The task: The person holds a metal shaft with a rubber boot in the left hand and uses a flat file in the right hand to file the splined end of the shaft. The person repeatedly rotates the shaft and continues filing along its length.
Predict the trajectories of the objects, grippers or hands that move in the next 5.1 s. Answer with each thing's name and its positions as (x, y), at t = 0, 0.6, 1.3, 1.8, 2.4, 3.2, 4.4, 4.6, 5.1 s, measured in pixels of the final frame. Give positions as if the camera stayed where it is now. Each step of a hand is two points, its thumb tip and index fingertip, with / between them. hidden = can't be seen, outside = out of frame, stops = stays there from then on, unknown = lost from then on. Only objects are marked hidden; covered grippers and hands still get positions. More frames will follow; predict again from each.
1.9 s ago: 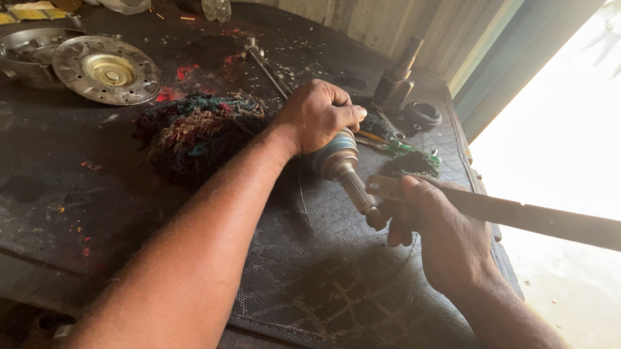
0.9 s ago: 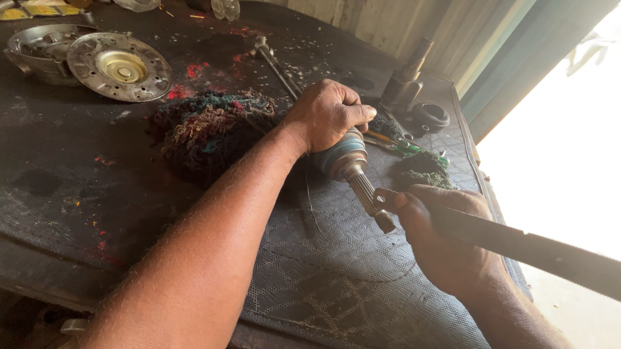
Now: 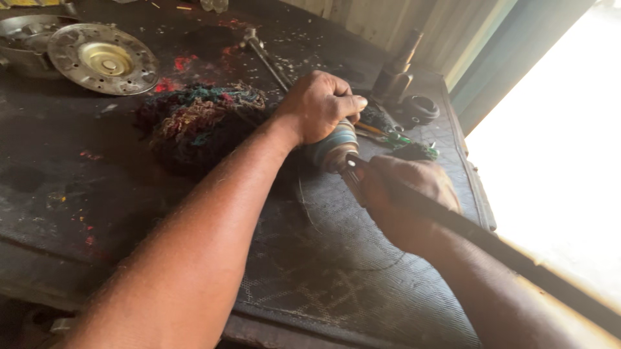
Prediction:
long flat metal file blade: (480, 238) (481, 242) (479, 237) (476, 236) (481, 222) (493, 234) (489, 219) (493, 226) (491, 228)
right hand: (364, 174)/(375, 193) (363, 177)/(374, 202) (369, 178)/(374, 206) (374, 175)/(377, 206) (369, 175)/(371, 204) (387, 184)/(384, 203) (373, 165)/(374, 190) (376, 174)/(384, 198) (372, 164)/(373, 201)

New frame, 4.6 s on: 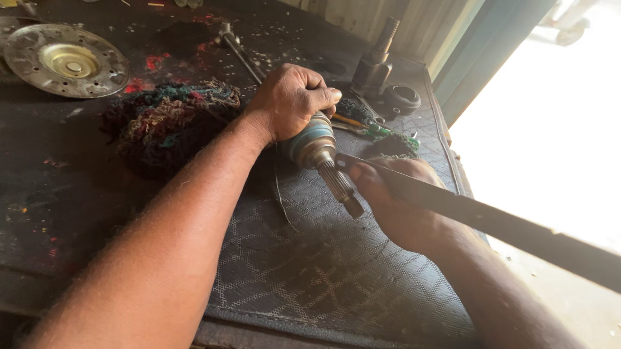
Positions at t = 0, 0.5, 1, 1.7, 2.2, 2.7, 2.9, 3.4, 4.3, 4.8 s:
long flat metal file blade: (475, 214) (473, 216) (469, 207) (492, 197) (495, 189) (489, 189) (477, 185) (484, 142) (489, 140) (435, 51)
left hand: (338, 96)/(329, 110) (337, 95)/(330, 110) (339, 97)/(330, 110) (339, 96)/(330, 110) (340, 96)/(333, 107) (338, 98)/(332, 109) (338, 100)/(332, 111) (339, 98)/(333, 110) (339, 98)/(332, 111) (343, 83)/(333, 107)
right hand: (357, 168)/(367, 191) (351, 157)/(355, 195) (362, 162)/(360, 176) (392, 165)/(371, 172) (392, 167)/(372, 167) (385, 151)/(369, 150) (373, 159)/(361, 163) (382, 207)/(381, 217) (375, 164)/(366, 177) (365, 176)/(366, 169)

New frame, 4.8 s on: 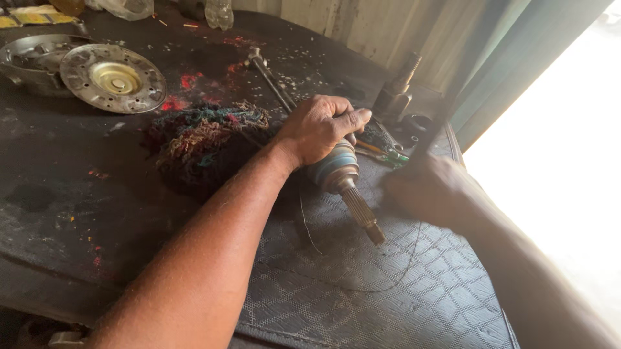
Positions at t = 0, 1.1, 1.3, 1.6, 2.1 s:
long flat metal file blade: (456, 87) (318, 74) stops
small dark green wad of rag: (396, 181) (395, 192) (408, 191) (329, 186) (340, 191)
left hand: (368, 113)/(355, 133) (355, 98)/(357, 102) (357, 95)/(357, 99) (357, 96)/(357, 100) (357, 98)/(357, 104)
right hand: (383, 201)/(383, 193) (389, 194)/(405, 175) (423, 176)/(424, 182) (343, 197)/(343, 183) (355, 206)/(354, 204)

